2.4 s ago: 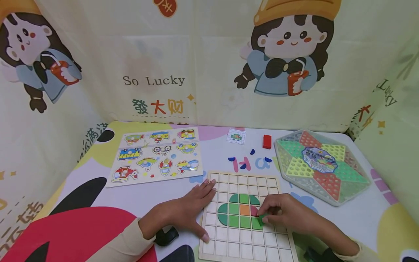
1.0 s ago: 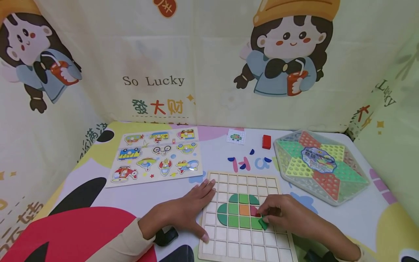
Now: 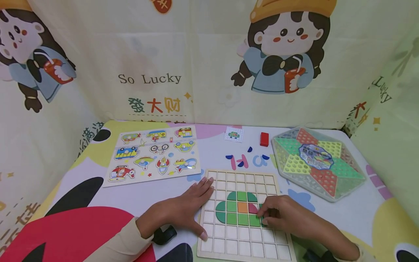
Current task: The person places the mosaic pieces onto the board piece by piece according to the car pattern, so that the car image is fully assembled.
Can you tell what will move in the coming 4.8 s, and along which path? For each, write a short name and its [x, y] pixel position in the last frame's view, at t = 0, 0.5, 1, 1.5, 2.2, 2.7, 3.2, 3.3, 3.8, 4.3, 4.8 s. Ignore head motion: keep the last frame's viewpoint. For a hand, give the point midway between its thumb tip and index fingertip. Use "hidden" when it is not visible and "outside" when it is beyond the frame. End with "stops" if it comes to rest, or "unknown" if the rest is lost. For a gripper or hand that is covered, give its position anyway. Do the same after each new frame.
blue semicircle mosaic piece: [265, 157] [265, 157] [265, 157] [265, 157] [265, 157] [259, 159] [257, 162] [258, 164] [259, 167] [259, 185] [254, 206]
right hand: [261, 222] [265, 190] [268, 166] [266, 156] [264, 156] [259, 160] [257, 163] [257, 165] [259, 169] [259, 187] [254, 210]

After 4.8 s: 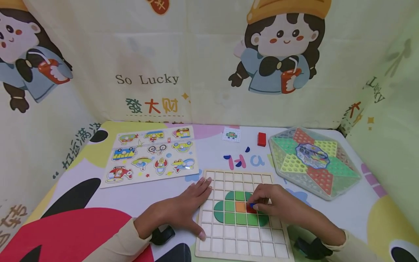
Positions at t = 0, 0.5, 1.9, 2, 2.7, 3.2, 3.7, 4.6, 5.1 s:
blue semicircle mosaic piece: [252, 205] [250, 225] [251, 233] [251, 233] [254, 236] stops
right hand: [251, 209] [250, 229] [250, 236] [250, 236] [253, 216] [249, 179] [240, 171] [237, 164] [238, 162]

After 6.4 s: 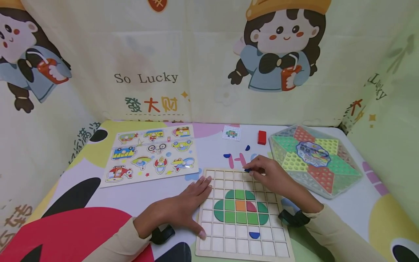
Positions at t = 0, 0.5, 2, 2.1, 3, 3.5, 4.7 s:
blue semicircle mosaic piece: [247, 170] [249, 192] [252, 230] stops
right hand: [248, 173] [251, 194] [252, 233] [252, 232] [254, 187] [251, 166] [247, 149]

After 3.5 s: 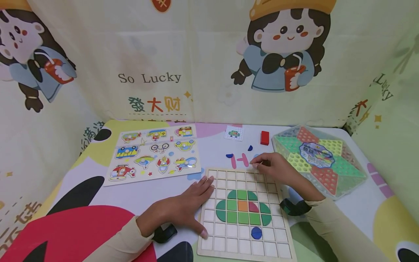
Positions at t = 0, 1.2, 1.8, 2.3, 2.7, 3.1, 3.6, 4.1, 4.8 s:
blue semicircle mosaic piece: [250, 148] [249, 150] [250, 152] [246, 153] [243, 161] [238, 179] [233, 204] [231, 227] [229, 232]
right hand: [254, 167] [249, 149] [249, 153] [247, 154] [243, 163] [239, 181] [232, 207] [229, 231] [227, 234]

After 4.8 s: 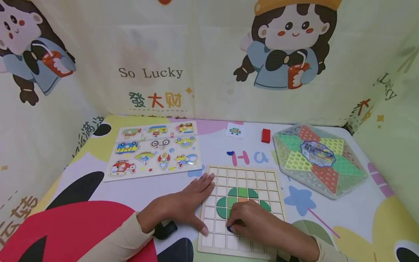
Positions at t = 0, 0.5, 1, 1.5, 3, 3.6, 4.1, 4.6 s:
blue semicircle mosaic piece: [230, 153] [230, 153] [230, 153] [230, 153] [230, 152] [232, 152] [231, 152] [228, 161]
right hand: [228, 232] [229, 228] [237, 190] [238, 166] [227, 155] [231, 153] [229, 154] [228, 164]

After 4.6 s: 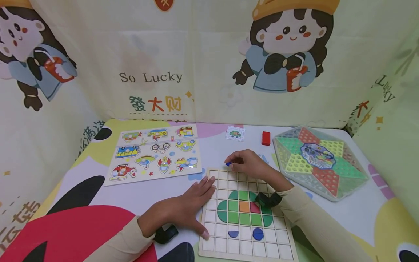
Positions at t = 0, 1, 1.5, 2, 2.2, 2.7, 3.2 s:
blue semicircle mosaic piece: [228, 164] [230, 181] [230, 199] [231, 217] [232, 225] [231, 228] [232, 230]
right hand: [228, 166] [228, 185] [229, 202] [230, 223] [230, 231] stops

